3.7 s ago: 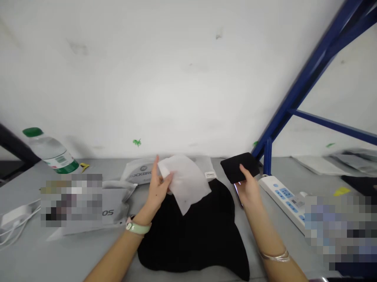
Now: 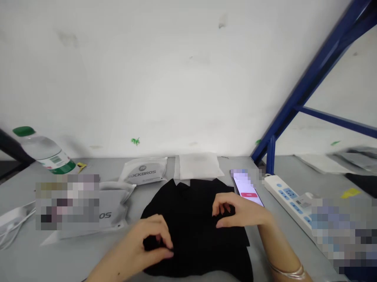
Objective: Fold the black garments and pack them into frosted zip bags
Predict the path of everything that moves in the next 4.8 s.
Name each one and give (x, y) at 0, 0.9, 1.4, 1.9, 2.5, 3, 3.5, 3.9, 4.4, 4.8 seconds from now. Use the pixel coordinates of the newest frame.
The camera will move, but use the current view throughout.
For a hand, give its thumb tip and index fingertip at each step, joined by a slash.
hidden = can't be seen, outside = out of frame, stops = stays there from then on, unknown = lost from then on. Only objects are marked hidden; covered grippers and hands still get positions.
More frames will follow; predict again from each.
black garment: (196, 219) (193, 244) stops
frosted zip bag: (144, 171) (144, 171) (141, 170) (182, 175) (197, 189) (192, 189) (190, 164) (198, 167) stops
black garment: (144, 172) (144, 172) (143, 170) (183, 176) (196, 192) (205, 182) (247, 162) (248, 163) (243, 165) (198, 199)
left hand: (171, 252)/(170, 252) (188, 185)/(185, 192) (181, 183)/(181, 181) (172, 174)/(178, 174) (185, 188)/(188, 185) (180, 182)/(179, 181) (186, 166)/(180, 162) (208, 180)/(207, 173) (222, 178)/(217, 170) (182, 183)/(179, 199)
right hand: (218, 227)/(216, 219) (169, 165)/(173, 163) (157, 151)/(161, 155) (207, 167)/(209, 171) (206, 190)/(203, 186) (212, 180)/(209, 175) (252, 160)/(250, 156) (254, 160)/(252, 156) (248, 161)/(244, 158) (206, 206)/(204, 185)

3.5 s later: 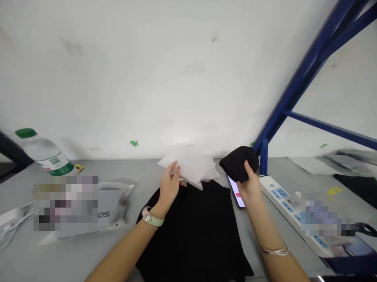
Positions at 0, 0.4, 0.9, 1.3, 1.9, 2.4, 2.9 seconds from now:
frosted zip bag: (187, 165) (194, 168) stops
black garment: (239, 163) (240, 163) (235, 166) (193, 198) (183, 208) (185, 210) (189, 215)
left hand: (182, 167)/(177, 163) (204, 180)/(203, 173) (217, 178)/(213, 171) (179, 183)/(176, 199) (179, 208)/(176, 190) (173, 214)/(178, 204) (163, 214)/(171, 205)
right hand: (245, 161)/(243, 157) (246, 161)/(245, 158) (241, 162)/(237, 160) (201, 204)/(200, 184) (187, 226)/(186, 193) (197, 223)/(192, 194) (229, 204)/(225, 210)

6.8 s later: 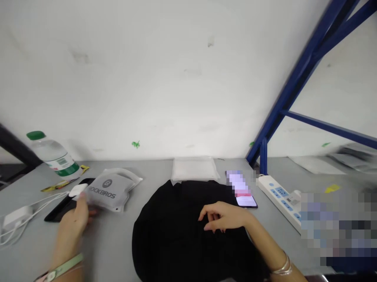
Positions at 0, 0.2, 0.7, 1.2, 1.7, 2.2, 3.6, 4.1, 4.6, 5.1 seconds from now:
frosted zip bag: (112, 190) (116, 188) (124, 173) (187, 194) (192, 204) (196, 195) (193, 169) stops
black garment with white logo: (110, 191) (114, 190) (125, 174) (186, 194) (191, 201) hidden (243, 163) (209, 191) (186, 199) (184, 206)
left hand: (94, 189)/(92, 208) (117, 185)/(99, 199) (129, 174)/(125, 171) (186, 189)/(184, 183) (178, 180)/(185, 184) (173, 178)/(167, 172) (210, 172)/(208, 163) (186, 172)/(186, 181) (167, 194)/(173, 193) (147, 213)/(158, 201)
right hand: (205, 231)/(201, 223) (205, 230)/(201, 222) (206, 202)/(202, 200) (203, 186)/(203, 183) (192, 209)/(189, 195) unknown

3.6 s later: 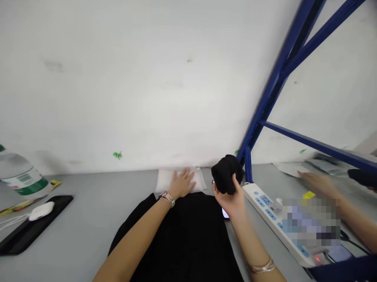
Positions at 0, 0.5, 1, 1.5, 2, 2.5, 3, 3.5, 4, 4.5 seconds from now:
black garment with white logo: (227, 173) (190, 208) (170, 219) (168, 227) (173, 233) (179, 234) (180, 241) (180, 242) (165, 243) (158, 243)
left hand: (197, 182)/(196, 173) (168, 185)/(169, 194) (147, 212)/(155, 209) (122, 236)/(137, 219) (143, 237)/(155, 214) (158, 201)/(156, 198) (167, 257)/(168, 239) unknown
right hand: (232, 173)/(228, 172) (194, 211)/(195, 187) (189, 223)/(187, 205) (203, 214)/(205, 214) (209, 225)/(205, 218) (225, 213)/(219, 203) (220, 232)/(212, 212) (212, 191)/(212, 188) (166, 248)/(171, 201) (189, 281)/(179, 236)

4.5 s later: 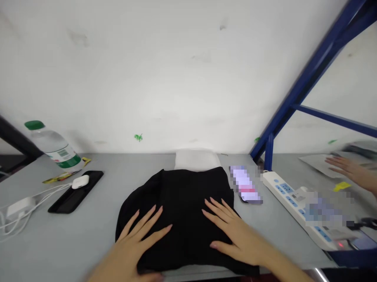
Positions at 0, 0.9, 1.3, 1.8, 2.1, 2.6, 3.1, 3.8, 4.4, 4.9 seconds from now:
black garment with white logo: (183, 215) (184, 218) (185, 212) (184, 208) (185, 206) (189, 205) (191, 206) (189, 207) (196, 207) (184, 204)
left hand: (157, 275)/(170, 228) (135, 253)/(149, 234) (142, 209)/(141, 209) (169, 225)/(177, 208) (172, 230)/(176, 205) (165, 181)/(165, 170) (166, 194)/(168, 196) (162, 206)/(164, 208) (191, 212)/(196, 204) (215, 232)/(218, 210)
right hand: (213, 247)/(202, 212) (241, 224)/(234, 221) (229, 203)/(230, 206) (208, 217)/(204, 196) (200, 237)/(201, 204) (220, 177)/(220, 168) (232, 191)/(232, 190) (224, 199)/(223, 189) (226, 201)/(226, 197) (218, 194)/(215, 187)

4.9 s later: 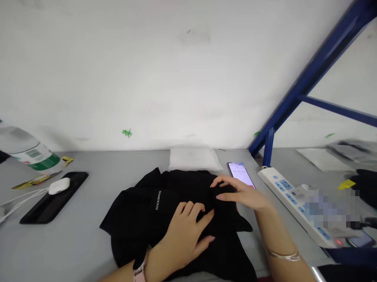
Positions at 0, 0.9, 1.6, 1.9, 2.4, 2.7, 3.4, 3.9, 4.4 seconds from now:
black garment with white logo: (180, 208) (175, 207) (175, 205) (177, 207) (174, 204) (169, 204) (167, 206) (162, 207) (169, 207)
left hand: (213, 238)/(217, 213) (194, 231)/(199, 232) (198, 228)/(213, 212) (206, 238)/(217, 212) (206, 245)/(210, 205) (193, 208)/(196, 209) (187, 208)/(184, 200) (140, 200)/(126, 201) (147, 195)/(143, 210)
right hand: (218, 197)/(214, 189) (205, 194)/(205, 188) (207, 191)/(212, 188) (214, 196)/(218, 193) (206, 184)/(216, 198) (200, 188)/(208, 200) (188, 205)/(185, 193) (178, 218)/(171, 193) (178, 218)/(173, 193)

